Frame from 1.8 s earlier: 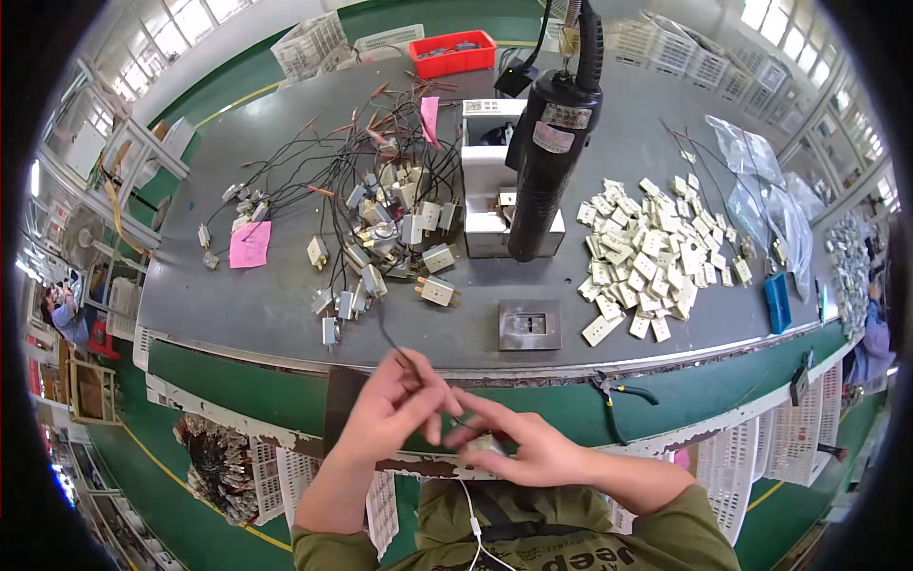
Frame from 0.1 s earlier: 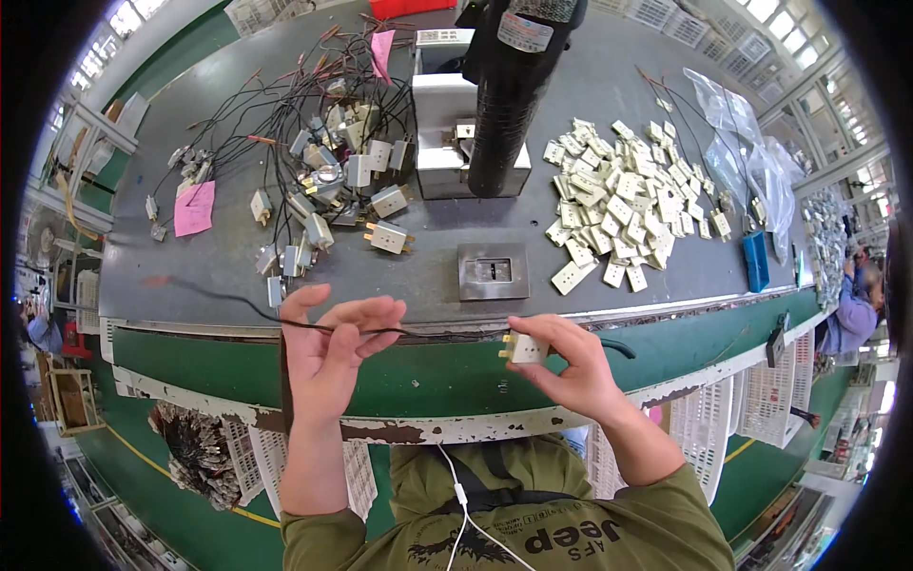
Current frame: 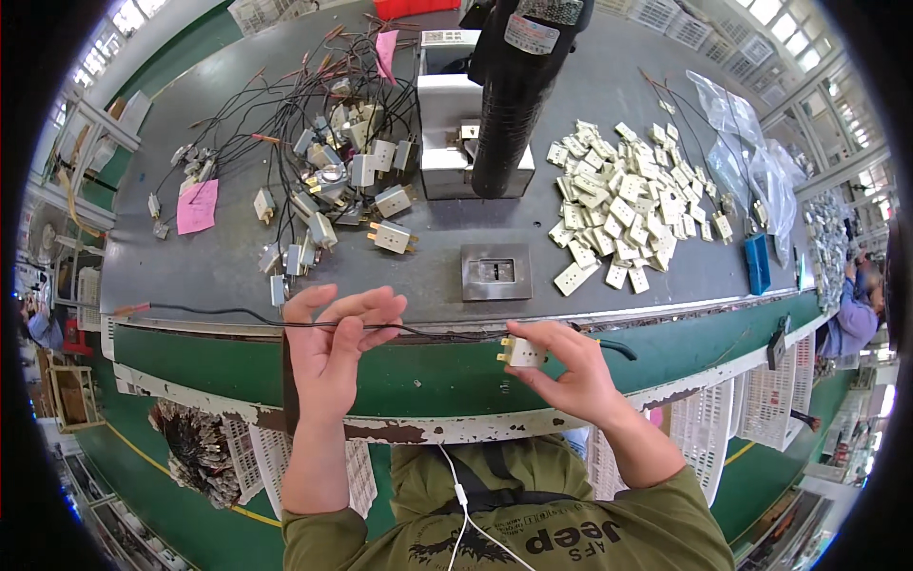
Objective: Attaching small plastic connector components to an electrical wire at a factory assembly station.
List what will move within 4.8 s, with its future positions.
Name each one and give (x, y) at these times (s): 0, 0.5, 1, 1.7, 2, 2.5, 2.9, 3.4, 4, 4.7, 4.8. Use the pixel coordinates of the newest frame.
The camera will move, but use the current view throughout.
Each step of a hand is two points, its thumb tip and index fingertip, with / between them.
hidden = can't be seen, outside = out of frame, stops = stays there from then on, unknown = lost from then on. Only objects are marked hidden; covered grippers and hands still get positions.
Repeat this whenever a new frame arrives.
metal thermostat with black wire: (521, 353) (492, 358) (463, 366) (384, 346) (192, 357) hidden hidden hidden hidden hidden hidden
white plastic connector cover: (526, 351) (498, 356) (468, 364) (600, 253) hidden hidden hidden hidden hidden hidden hidden
left hand: (346, 321)/(329, 281) (412, 349)/(416, 318) (461, 385)/(455, 334) (393, 360)/(371, 323) (194, 377)/(176, 373) (271, 459)/(276, 452) (182, 404)/(180, 396) (289, 229)/(277, 225) (260, 247)/(257, 253) (254, 252)/(251, 242) (251, 257)/(246, 250)
right hand: (523, 368)/(513, 326) (488, 380)/(479, 339) (475, 385)/(465, 345) (588, 283)/(601, 245) (647, 243)/(675, 204) (628, 263)/(641, 227) (614, 282)/(621, 244) (558, 310)/(548, 275) (516, 327)/(502, 299) (516, 328)/(498, 306) (514, 329)/(497, 307)

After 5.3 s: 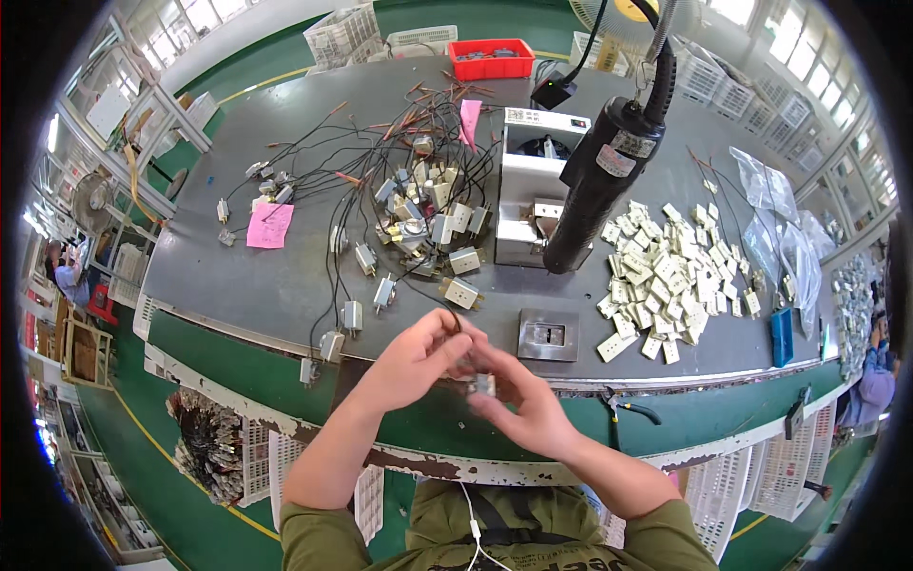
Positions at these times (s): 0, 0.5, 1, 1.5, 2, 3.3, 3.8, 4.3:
metal thermostat with black wire: (479, 384) (577, 414) (552, 387) (554, 408) (522, 395) (211, 385) hidden hidden
white plastic connector cover: (489, 384) (523, 386) (555, 387) (551, 402) (529, 395) hidden hidden hidden
left hand: (457, 332)/(462, 329) (384, 302)/(404, 281) (434, 348)/(462, 346) (409, 345)/(424, 311) (512, 409)/(506, 357) (208, 395)/(200, 390) (279, 468)/(292, 468) (339, 311)/(328, 303)
right hand: (483, 402)/(479, 348) (572, 431)/(557, 390) (547, 405)/(551, 366) (553, 420)/(539, 382) (528, 414)/(528, 378) (680, 333)/(703, 296) (661, 340)/(667, 309) (609, 361)/(609, 329)

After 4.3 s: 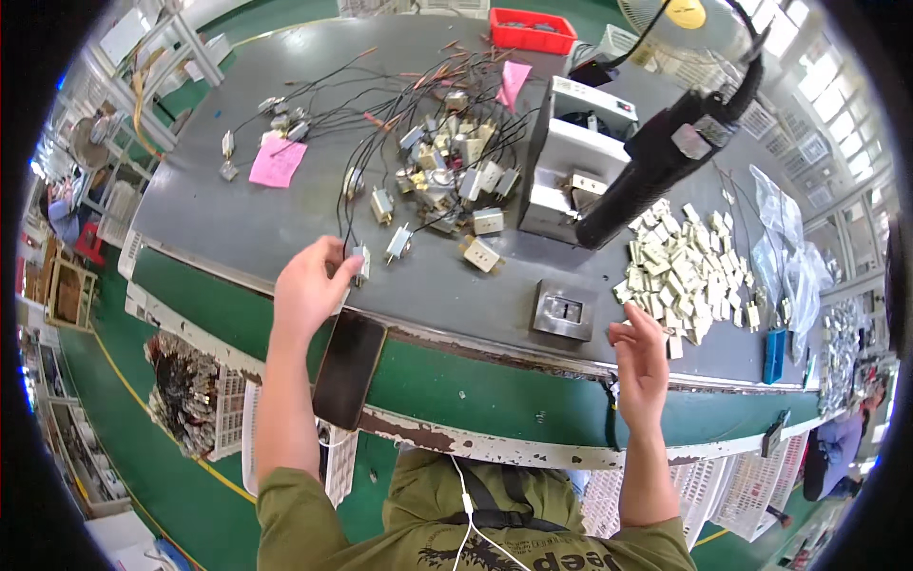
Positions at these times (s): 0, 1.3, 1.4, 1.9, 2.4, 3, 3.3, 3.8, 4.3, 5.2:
metal thermostat with black wire: hidden (546, 367) (536, 366) (530, 363) (306, 310) (290, 423) hidden hidden hidden hidden
metal thermostat with black wire: (359, 263) (359, 263) (359, 263) (359, 263) (359, 263) (359, 263) (359, 263) (428, 375) (594, 401) (575, 368)
left hand: (347, 259)/(335, 249) (531, 390)/(531, 340) (523, 376)/(528, 340) (514, 380)/(527, 343) (299, 325)/(276, 295) (262, 424)/(270, 427) (264, 296)/(258, 283) (388, 278)/(396, 280) (350, 228)/(362, 207) (396, 291)/(386, 253)
right hand: (622, 347)/(628, 314) (533, 385)/(542, 347) (529, 389)/(535, 348) (534, 384)/(541, 346) (701, 293)/(722, 268) (655, 336)/(659, 309) (610, 352)/(605, 329) (575, 387)/(542, 326) (570, 404)/(563, 374) (559, 385)/(565, 352)

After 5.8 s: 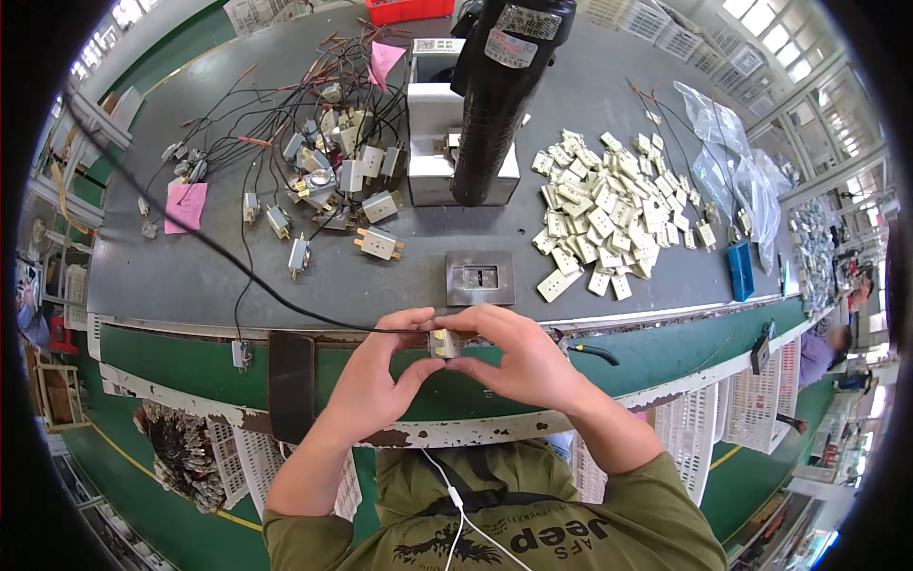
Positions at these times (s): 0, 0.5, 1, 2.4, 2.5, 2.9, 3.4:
metal thermostat with black wire: (444, 344) (371, 331) (192, 449) hidden hidden hidden hidden
metal thermostat with black wire: (240, 354) (240, 354) (240, 354) (444, 408) (460, 399) (520, 358) (486, 353)
white plastic connector cover: (451, 343) (535, 289) hidden hidden hidden hidden hidden
left hand: (440, 365)/(426, 310) (374, 352)/(353, 319) (196, 448)/(194, 443) (343, 345)/(336, 327) (342, 328)/(337, 311) (250, 297)/(267, 275) (350, 324)/(352, 279)
right hand: (459, 365)/(446, 323) (534, 315)/(539, 274) (608, 268)/(626, 228) (428, 420)/(404, 379) (448, 408)/(428, 374) (506, 374)/(485, 338) (477, 374)/(465, 331)

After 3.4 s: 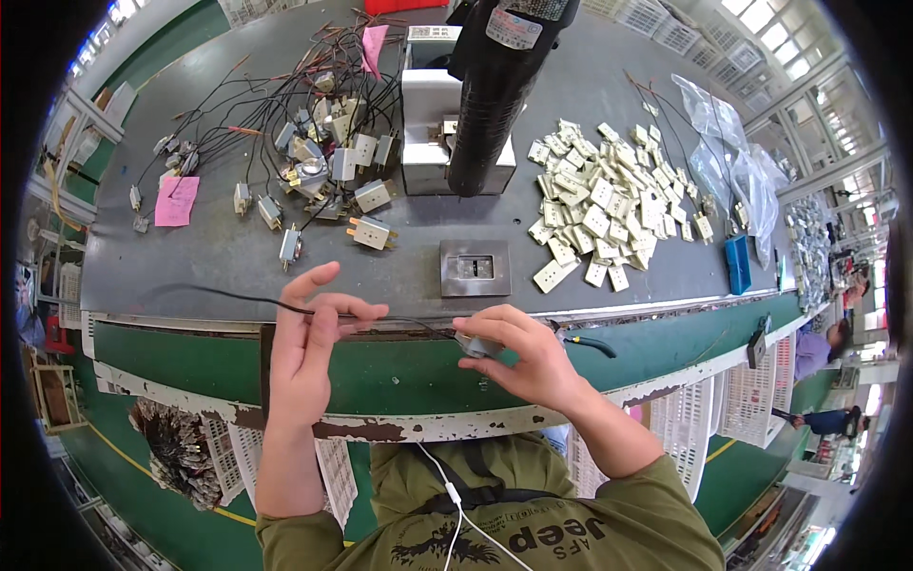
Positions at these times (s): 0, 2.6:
left hand: (338, 315)/(340, 269) (245, 281)/(226, 258)
right hand: (470, 365)/(457, 321) (573, 284)/(569, 256)

